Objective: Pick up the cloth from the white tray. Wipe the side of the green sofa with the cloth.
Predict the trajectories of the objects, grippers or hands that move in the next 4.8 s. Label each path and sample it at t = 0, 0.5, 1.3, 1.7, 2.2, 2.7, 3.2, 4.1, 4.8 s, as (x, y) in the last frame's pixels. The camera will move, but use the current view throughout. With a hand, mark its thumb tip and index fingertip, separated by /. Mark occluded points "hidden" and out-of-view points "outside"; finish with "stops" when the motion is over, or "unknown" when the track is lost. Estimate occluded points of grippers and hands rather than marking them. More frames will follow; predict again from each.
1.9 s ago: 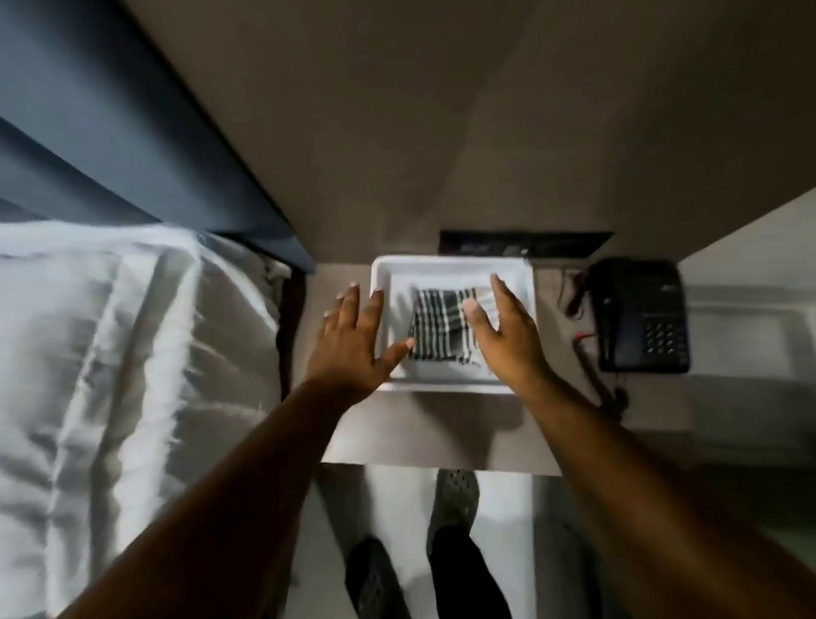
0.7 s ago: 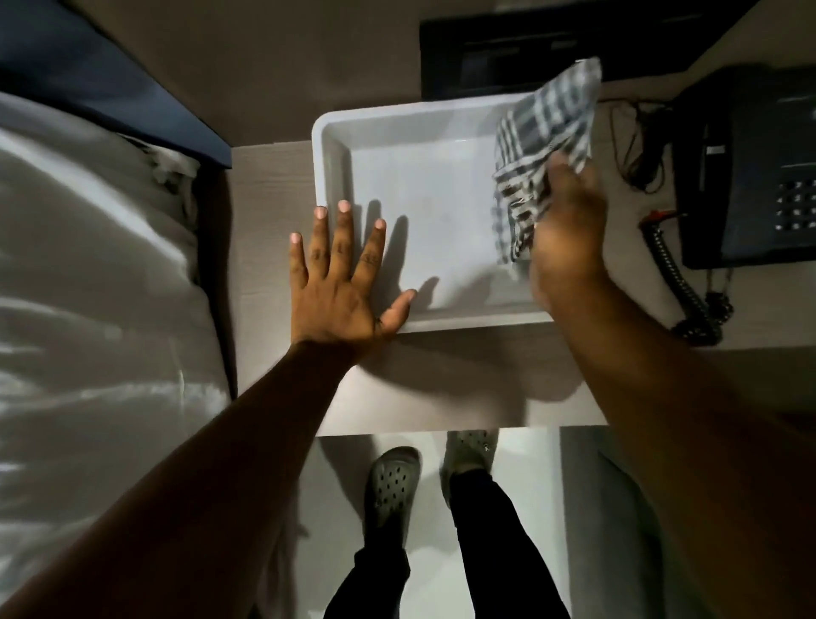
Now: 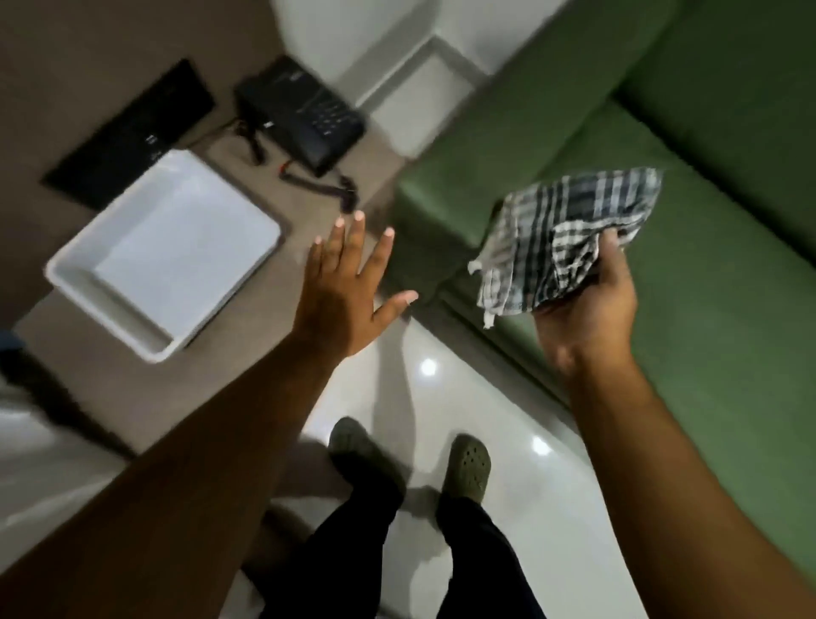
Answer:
black and white checkered cloth: (561, 239) outside outside outside outside outside outside outside outside
left hand: (410, 291)/(383, 239) (673, 451)/(672, 406) outside outside outside outside outside outside outside
right hand: (600, 225)/(569, 221) outside outside outside outside/(808, 616) outside (795, 607)/outside outside outside

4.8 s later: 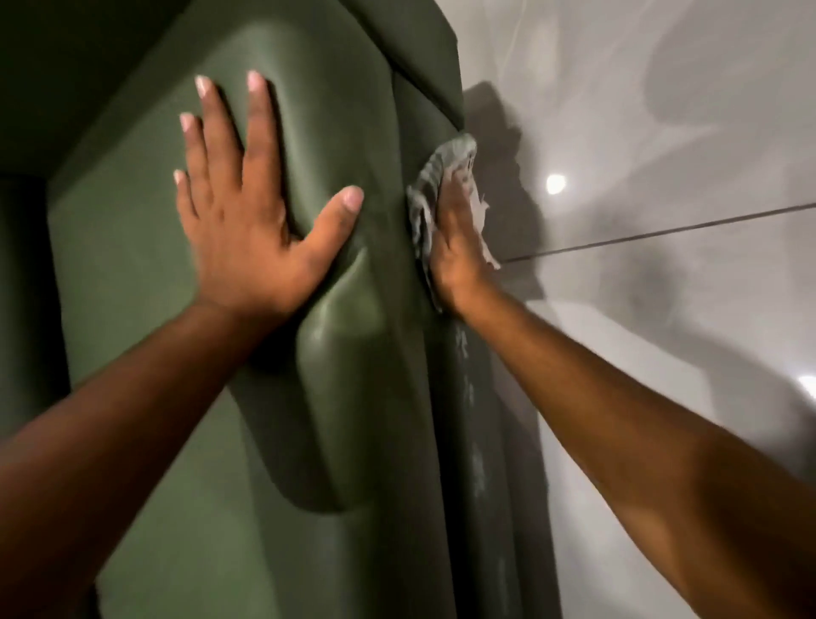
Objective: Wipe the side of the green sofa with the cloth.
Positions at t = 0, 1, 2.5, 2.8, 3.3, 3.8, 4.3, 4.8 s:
black and white checkered cloth: (446, 207) (471, 420) (467, 210) (485, 359) outside (514, 540) (492, 473) (476, 530)
left hand: (351, 194)/(246, 88) (374, 318)/(268, 237) (377, 312)/(274, 242) (378, 392)/(282, 305) outside/(242, 599) outside/(228, 606) outside outside
right hand: (423, 206)/(451, 177) (460, 444)/(462, 390) (456, 194)/(470, 194) (487, 377)/(491, 346) outside/(519, 601) (509, 566)/(519, 511) (478, 503)/(488, 448) (451, 565)/(461, 509)

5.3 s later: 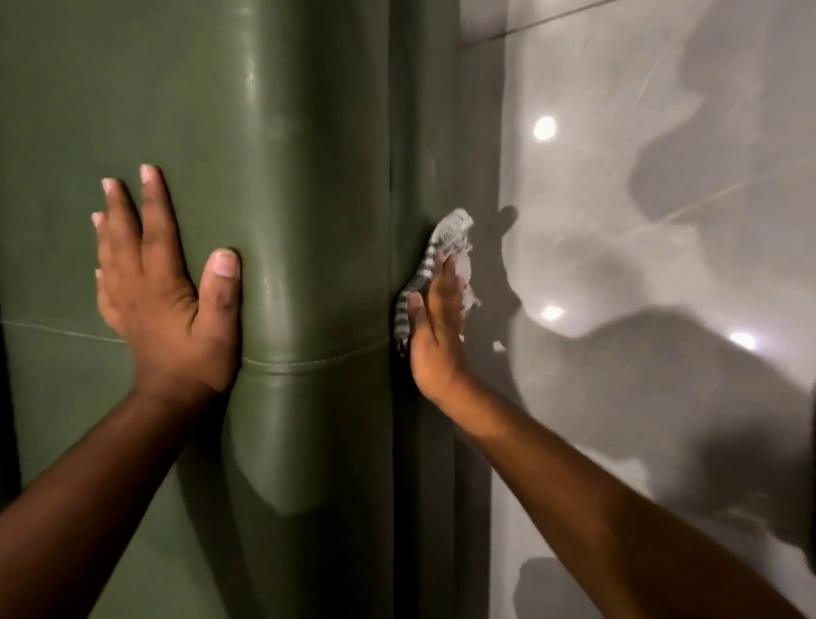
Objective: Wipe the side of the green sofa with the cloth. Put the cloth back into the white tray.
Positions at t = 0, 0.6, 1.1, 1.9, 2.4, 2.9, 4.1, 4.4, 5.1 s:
black and white checkered cloth: (436, 272) (437, 235) (428, 135) (443, 188) (438, 248) (445, 312) hidden hidden hidden
left hand: (227, 247)/(147, 177) outside outside outside (319, 161)/(235, 15) (323, 257)/(232, 134) unknown
right hand: (415, 291)/(444, 255) (409, 258)/(427, 210) (401, 163)/(408, 116) (423, 211)/(442, 167) (414, 266)/(432, 233) (424, 327)/(447, 283) unknown

